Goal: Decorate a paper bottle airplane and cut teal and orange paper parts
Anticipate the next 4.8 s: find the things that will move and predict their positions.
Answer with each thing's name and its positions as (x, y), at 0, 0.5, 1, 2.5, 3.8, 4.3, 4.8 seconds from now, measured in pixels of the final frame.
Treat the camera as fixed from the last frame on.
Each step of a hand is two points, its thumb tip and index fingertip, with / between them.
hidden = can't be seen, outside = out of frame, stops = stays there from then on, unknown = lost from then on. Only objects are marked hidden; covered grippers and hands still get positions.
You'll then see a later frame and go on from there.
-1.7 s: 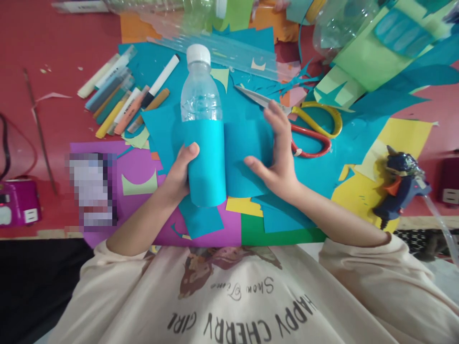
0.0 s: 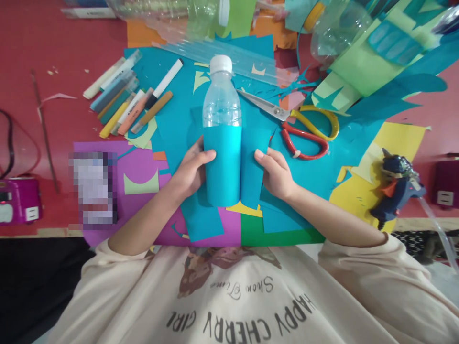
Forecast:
plastic bottle with teal paper wrap: (222, 138) (220, 146) (224, 142) (220, 140) (211, 136) stops
dark blue hot glue gun: (398, 183) (398, 183) (398, 183) (398, 183) (398, 183) (420, 186) (312, 134)
left hand: (218, 149)/(222, 134) (229, 161)/(222, 134) (221, 150)/(225, 139) (219, 148)/(224, 141) (212, 141)/(215, 136) stops
right hand: (255, 151)/(256, 168) (245, 155)/(247, 172) (244, 151)/(250, 166) (238, 157)/(244, 171) (385, 202)/(406, 215) (402, 213)/(413, 214) (303, 158)/(303, 150)

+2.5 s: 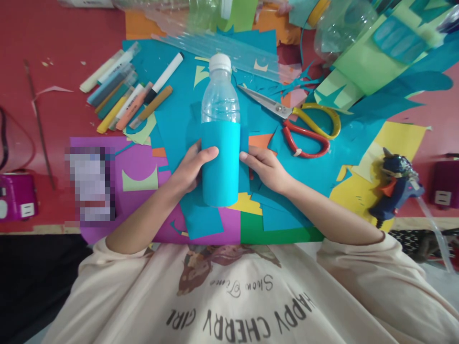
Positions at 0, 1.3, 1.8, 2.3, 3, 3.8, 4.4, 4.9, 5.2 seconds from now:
plastic bottle with teal paper wrap: (220, 137) (212, 132) (213, 132) (212, 131) (212, 127) (213, 127) (211, 126) (210, 124) (207, 123)
dark blue hot glue gun: (397, 182) (397, 182) (422, 185) (316, 130) (295, 120) (296, 122) (295, 123) (293, 125) (291, 126)
left hand: (220, 145)/(225, 138) (213, 137)/(216, 133) (213, 137)/(217, 131) (211, 136)/(216, 130) (214, 141)/(215, 132) (214, 143)/(214, 133) (213, 142)/(213, 132) (212, 140)/(214, 130) (210, 139)/(211, 128)
right hand: (238, 154)/(244, 169) (383, 201)/(404, 214) (400, 212)/(411, 213) (305, 156)/(305, 148) (278, 136)/(285, 147) (271, 137)/(286, 149) (270, 138)/(287, 150) (270, 140)/(286, 152) (267, 143)/(286, 151)

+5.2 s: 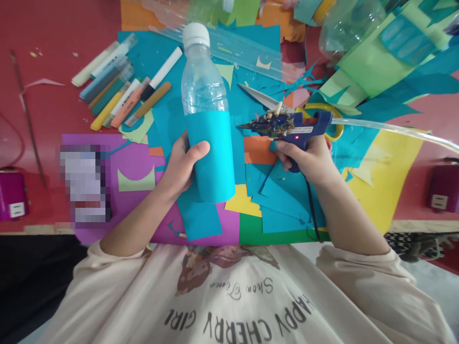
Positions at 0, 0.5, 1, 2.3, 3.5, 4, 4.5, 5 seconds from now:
plastic bottle with teal paper wrap: (207, 122) (205, 121) (203, 119) (193, 110) (181, 104) (177, 100) (173, 98) (172, 97)
dark blue hot glue gun: (295, 129) (293, 131) (292, 131) (290, 135) (287, 138) stops
left hand: (210, 140)/(211, 128) (206, 140)/(209, 128) (203, 139)/(207, 127) (191, 131)/(200, 122) (179, 127)/(186, 110) (173, 123)/(185, 113) (168, 124)/(184, 108) (171, 121)/(182, 113)
right hand: (269, 144)/(287, 153) (271, 148)/(285, 155) (269, 148)/(282, 154) (267, 149)/(279, 155) (266, 153)/(280, 158) (266, 154)/(278, 156) (266, 155)/(277, 161) (267, 155)/(280, 159)

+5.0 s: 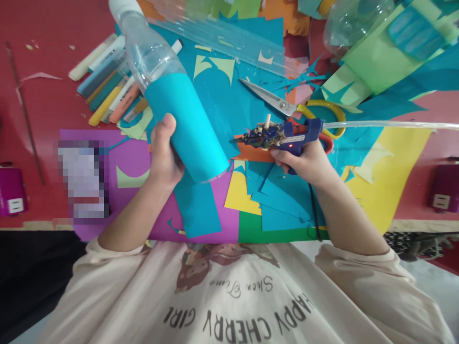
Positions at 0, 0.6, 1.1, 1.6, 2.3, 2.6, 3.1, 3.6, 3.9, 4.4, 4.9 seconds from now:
plastic bottle with teal paper wrap: (171, 92) (165, 89) (161, 88) (156, 86) (169, 91) (201, 111) (202, 110) (194, 104) (185, 99) (166, 91) (162, 89)
dark blue hot glue gun: (286, 137) (286, 137) (286, 137) (283, 140) (289, 135) (302, 131) (295, 132) (288, 136) (282, 141) (276, 146) (281, 142)
left hand: (169, 116)/(181, 108) (160, 114)/(176, 104) (160, 108)/(177, 99) (157, 108)/(176, 106) (165, 112)/(179, 104) (195, 130)/(204, 121) (198, 134)/(206, 121) (190, 126)/(200, 115) (184, 122)/(191, 109) (165, 109)/(178, 106) (162, 106)/(175, 102)
right hand: (267, 153)/(281, 156) (263, 151)/(279, 156) (265, 152)/(279, 157) (265, 156)/(278, 157) (265, 150)/(281, 155) (272, 146)/(283, 152) (270, 146)/(283, 153) (270, 152)/(283, 155) (267, 156)/(275, 153) (264, 160)/(265, 154) (264, 156)/(275, 155)

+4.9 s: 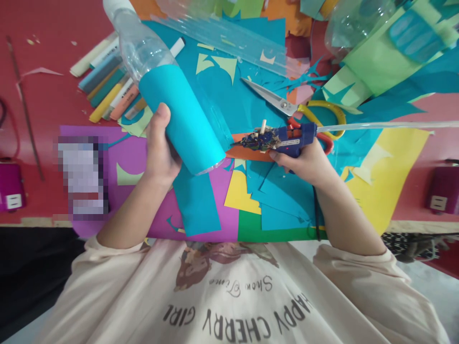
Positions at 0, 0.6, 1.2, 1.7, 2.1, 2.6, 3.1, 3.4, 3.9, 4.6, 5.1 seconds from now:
plastic bottle with teal paper wrap: (164, 86) (199, 108) (201, 110) (200, 108) (200, 109) (200, 109) (201, 110) (204, 112) (212, 120) (220, 131) (235, 129)
dark blue hot glue gun: (283, 140) (325, 134) (361, 163) (380, 177) (374, 165) stops
scissors with red and yellow handles: (296, 111) (296, 111) (296, 111) (296, 111) (296, 111) (296, 113) (285, 87) (291, 88) stops
left hand: (164, 103)/(176, 99) (189, 119)/(201, 113) (195, 122)/(203, 115) (195, 121)/(205, 117) (195, 120)/(205, 112) (197, 120)/(205, 112) (198, 120)/(206, 120) (200, 122)/(209, 118) (211, 128)/(217, 127) (209, 123)/(229, 139) (220, 129)/(229, 131)
right hand: (265, 155)/(275, 154) (295, 147)/(303, 141) unknown

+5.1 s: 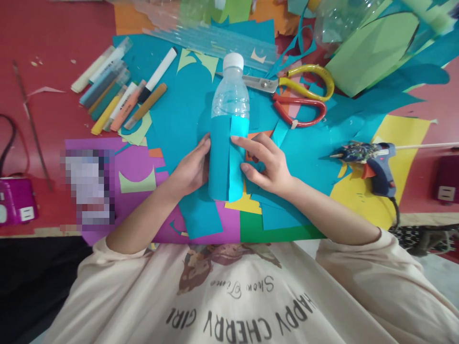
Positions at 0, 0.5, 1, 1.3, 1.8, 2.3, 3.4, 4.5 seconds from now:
plastic bottle with teal paper wrap: (229, 133) (229, 137) (217, 126) (203, 116) (193, 108) (199, 112) (195, 107) (243, 124)
left hand: (215, 134)/(225, 134) (215, 137)/(221, 135) (207, 131)/(210, 127) (195, 123)/(198, 121) (186, 120)/(188, 119) (195, 126)/(197, 115) (191, 123)/(198, 120) (237, 167)/(228, 125)
right hand: (241, 166)/(225, 143) (244, 165)/(231, 123) (244, 158)/(226, 132) (241, 159)/(222, 141) (244, 157)/(222, 145) (247, 146)/(222, 131) (244, 158)/(226, 119) (236, 154)/(238, 125)

